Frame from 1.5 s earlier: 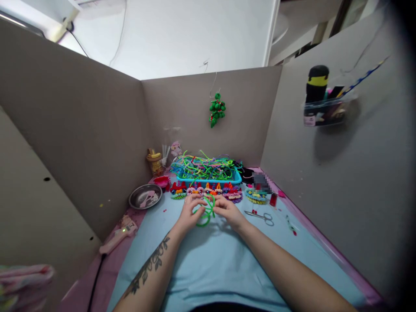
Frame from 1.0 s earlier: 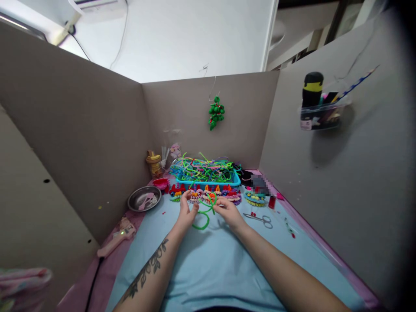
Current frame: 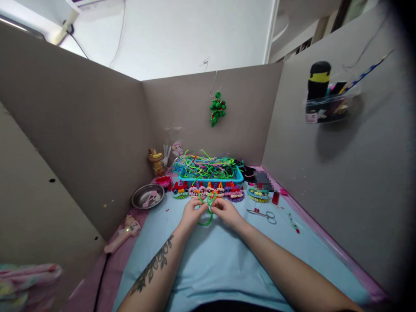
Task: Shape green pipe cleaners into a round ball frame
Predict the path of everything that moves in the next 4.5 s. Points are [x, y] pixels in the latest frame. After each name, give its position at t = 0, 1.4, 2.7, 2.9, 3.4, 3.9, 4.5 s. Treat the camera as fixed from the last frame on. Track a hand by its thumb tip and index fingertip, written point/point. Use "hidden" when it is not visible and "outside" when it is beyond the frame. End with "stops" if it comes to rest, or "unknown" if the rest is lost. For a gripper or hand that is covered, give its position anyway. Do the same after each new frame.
green pipe cleaner ball frame: [210, 202] [202, 209] [212, 208] [210, 206] [209, 202] stops
left hand: [209, 205]/[206, 209] [200, 200]/[199, 203] [211, 213]/[210, 214] [208, 207]/[206, 211] [202, 200]/[201, 206] [203, 199]/[203, 203] [205, 201]/[205, 205]
right hand: [211, 208]/[212, 210] [204, 218]/[202, 217] [216, 198]/[217, 202] [220, 194]/[216, 189] [219, 199]/[216, 192] [206, 209]/[206, 209] [206, 209]/[206, 208]

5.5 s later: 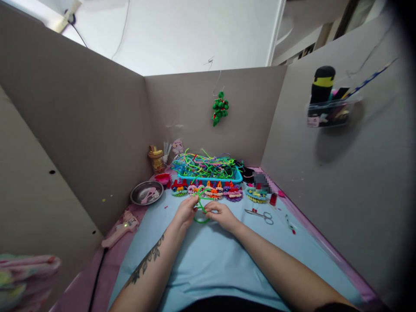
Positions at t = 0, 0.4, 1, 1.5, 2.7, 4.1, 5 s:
green pipe cleaner ball frame: [201, 205] [203, 202] [211, 200] [207, 200] [213, 199] [213, 198] [207, 201]
green pipe cleaner ring: [202, 214] [202, 214] [202, 214] [202, 214] [202, 214] [203, 219] [206, 203]
left hand: [199, 197]/[198, 201] [200, 197]/[197, 204] [207, 206]/[207, 203] [199, 197]/[201, 195] [197, 196]/[199, 196] [198, 211]/[194, 213] [202, 200]/[203, 197]
right hand: [205, 214]/[204, 214] [210, 208]/[206, 204] [212, 201]/[216, 205] [211, 205]/[215, 208] [218, 198]/[217, 200] [217, 200]/[219, 204] [213, 205]/[214, 210]

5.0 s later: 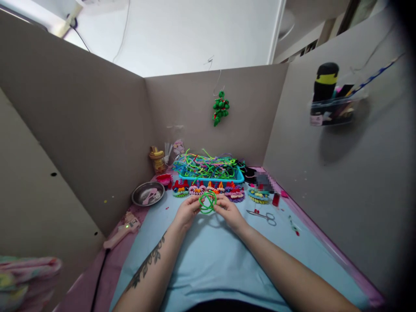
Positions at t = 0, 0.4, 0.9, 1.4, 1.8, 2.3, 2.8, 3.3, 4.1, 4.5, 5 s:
green pipe cleaner ball frame: [208, 202] [208, 203] [202, 205] [202, 199] [212, 200] [213, 202] [213, 203] [213, 205] [212, 211] [210, 209] [212, 206]
left hand: [203, 201]/[204, 198] [200, 199]/[201, 199] [197, 198]/[196, 196] [196, 196]/[193, 192] [208, 203]/[205, 199] [209, 208]/[208, 201] [210, 210]/[208, 203] [211, 209]/[207, 202] [211, 210]/[208, 208] [212, 211]/[208, 207] [213, 213]/[210, 212]
right hand: [214, 206]/[215, 211] [213, 206]/[214, 210] [215, 205]/[209, 209] [221, 200]/[217, 200] [212, 208]/[209, 207] [213, 208]/[210, 209] [215, 209]/[211, 210] [219, 208]/[210, 207] [218, 207]/[213, 207] [218, 206]/[214, 209] [215, 208]/[215, 213]

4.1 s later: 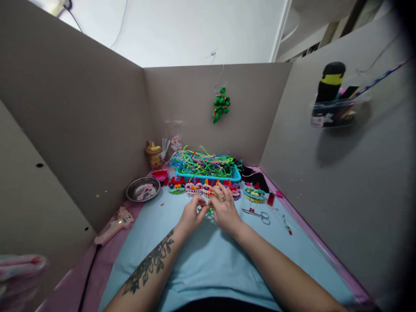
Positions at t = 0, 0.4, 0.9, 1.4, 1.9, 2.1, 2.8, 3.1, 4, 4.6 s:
left hand: [208, 208]/[205, 205] [209, 209]/[204, 204] [209, 211]/[206, 210] [208, 211]/[207, 211] [209, 212]/[208, 214] [209, 212]/[208, 214] [208, 212]/[209, 212] [209, 212]/[209, 215] [210, 211]/[201, 204] [212, 213]/[203, 206]

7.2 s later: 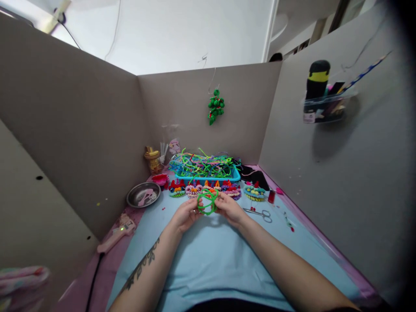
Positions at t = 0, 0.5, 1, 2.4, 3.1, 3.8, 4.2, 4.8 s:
left hand: [199, 201]/[201, 200] [199, 199]/[198, 204] [203, 205]/[204, 202] [197, 197]/[199, 202] [196, 199]/[194, 206] [206, 205]/[205, 212] [206, 208]/[206, 210] [208, 207]/[210, 210]
right hand: [214, 201]/[213, 197] [210, 206]/[211, 206] [211, 205]/[210, 206] [211, 204]/[211, 205] [220, 195]/[213, 202] [210, 207]/[207, 209] [210, 207]/[209, 210] [212, 207]/[207, 205]

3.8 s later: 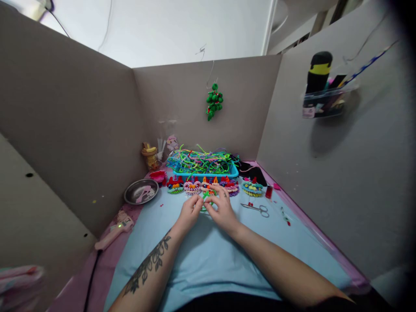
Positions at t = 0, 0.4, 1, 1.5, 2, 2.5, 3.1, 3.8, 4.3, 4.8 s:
green pipe cleaner ball frame: [206, 202] [207, 202] [209, 204] [209, 203] [209, 201] [206, 200] [205, 206] [208, 212] [202, 194] [206, 194]
left hand: [204, 201]/[203, 208] [205, 204]/[204, 206] [206, 204]/[208, 206] [206, 205]/[207, 207] [207, 205]/[208, 206] [208, 207]/[207, 207] [199, 199]/[201, 201] [203, 204]/[202, 209] [195, 196]/[196, 193] [200, 200]/[202, 195]
right hand: [208, 203]/[205, 205] [209, 203]/[208, 206] [210, 203]/[205, 202] [208, 201]/[205, 200] [210, 201]/[206, 202] [211, 203]/[207, 205] [211, 201]/[211, 202] [208, 199]/[211, 205] [214, 192]/[209, 189] [211, 197]/[210, 198]

